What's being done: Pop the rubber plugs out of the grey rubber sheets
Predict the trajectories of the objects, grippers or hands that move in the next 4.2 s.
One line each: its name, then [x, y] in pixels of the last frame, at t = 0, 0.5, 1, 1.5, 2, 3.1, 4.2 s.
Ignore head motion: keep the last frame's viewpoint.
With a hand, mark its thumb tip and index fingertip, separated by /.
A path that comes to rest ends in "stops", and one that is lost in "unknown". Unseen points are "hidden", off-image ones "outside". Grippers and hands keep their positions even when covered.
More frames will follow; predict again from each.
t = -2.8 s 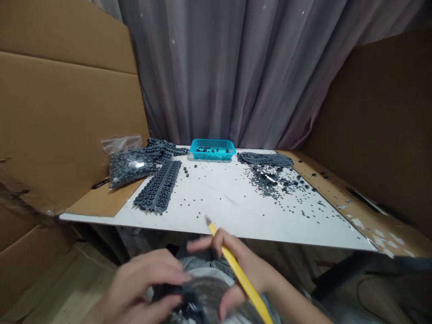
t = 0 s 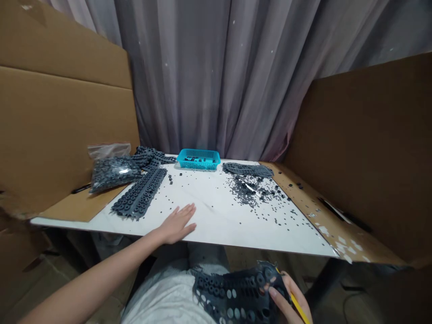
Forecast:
yellow craft knife: hidden [281, 292] [283, 299] [284, 306] [265, 253] [216, 185] [212, 199]
grey perforated rubber sheet: hidden [230, 289] [232, 292] [235, 294] [218, 265] [196, 196] [197, 197]
left hand: [193, 225]/[194, 210] [233, 223]/[227, 207] [213, 191]/[206, 182] [207, 188]/[202, 179] [199, 195]/[200, 186] [192, 196]/[193, 194] [193, 200]/[192, 204]

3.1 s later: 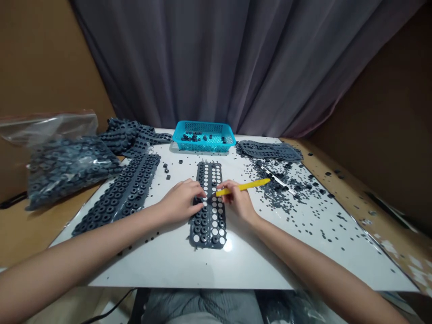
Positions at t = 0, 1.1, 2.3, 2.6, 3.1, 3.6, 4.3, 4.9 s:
yellow craft knife: [241, 187] [235, 208] [245, 204] [244, 204] [243, 203] [241, 203] [233, 216] [240, 205]
left hand: [202, 204]/[204, 200] [205, 208]/[203, 212] [203, 184]/[204, 187] [205, 187]/[207, 196] [204, 189]/[211, 198] [200, 191]/[207, 200] [210, 202]/[209, 198] [181, 182]/[178, 172]
right hand: [227, 183]/[219, 187] [222, 204]/[221, 210] [226, 200]/[223, 206] [225, 201]/[223, 209] [225, 199]/[223, 206] [224, 200]/[222, 206] [214, 211]/[222, 212] [225, 196]/[224, 192]

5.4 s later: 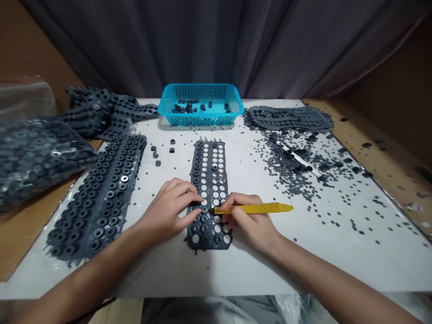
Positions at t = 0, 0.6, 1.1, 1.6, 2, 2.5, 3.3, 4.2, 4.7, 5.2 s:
yellow craft knife: [252, 209] [250, 216] [248, 218] [245, 218] [245, 218] [246, 220] [249, 213] [251, 214] [247, 229] [248, 225]
small dark rubber plug: hidden hidden hidden hidden hidden [185, 184] [195, 196] [165, 159] stops
left hand: [198, 207]/[202, 201] [208, 213]/[209, 218] [206, 212]/[206, 211] [203, 207]/[202, 209] [201, 200]/[201, 206] [198, 186]/[195, 191] [198, 187]/[202, 197] [166, 162]/[166, 156] [204, 223]/[207, 219] [203, 215]/[200, 221]
right hand: [229, 210]/[222, 215] [228, 210]/[225, 223] [228, 211]/[224, 223] [228, 211]/[227, 223] [228, 210]/[225, 222] [228, 214]/[224, 224] [227, 214]/[225, 225] [227, 215]/[226, 226] [226, 219]/[232, 232] [228, 218]/[233, 232]

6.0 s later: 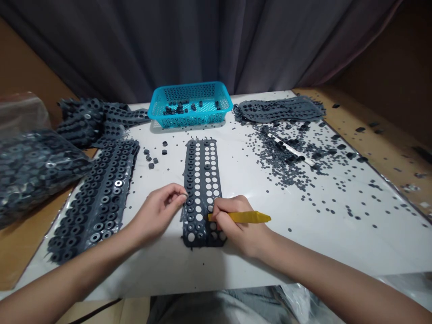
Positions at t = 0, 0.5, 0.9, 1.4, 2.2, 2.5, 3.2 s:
yellow craft knife: [239, 217] [243, 208] [242, 208] [240, 211] [238, 220] stops
small dark rubber plug: [174, 197] [185, 202] [190, 203] [150, 167] stops
left hand: [187, 197]/[187, 201] [187, 196]/[194, 203] [191, 196]/[196, 205] [156, 170]/[157, 166] [197, 233]/[197, 229] [197, 226]/[196, 228] [192, 218]/[196, 223]

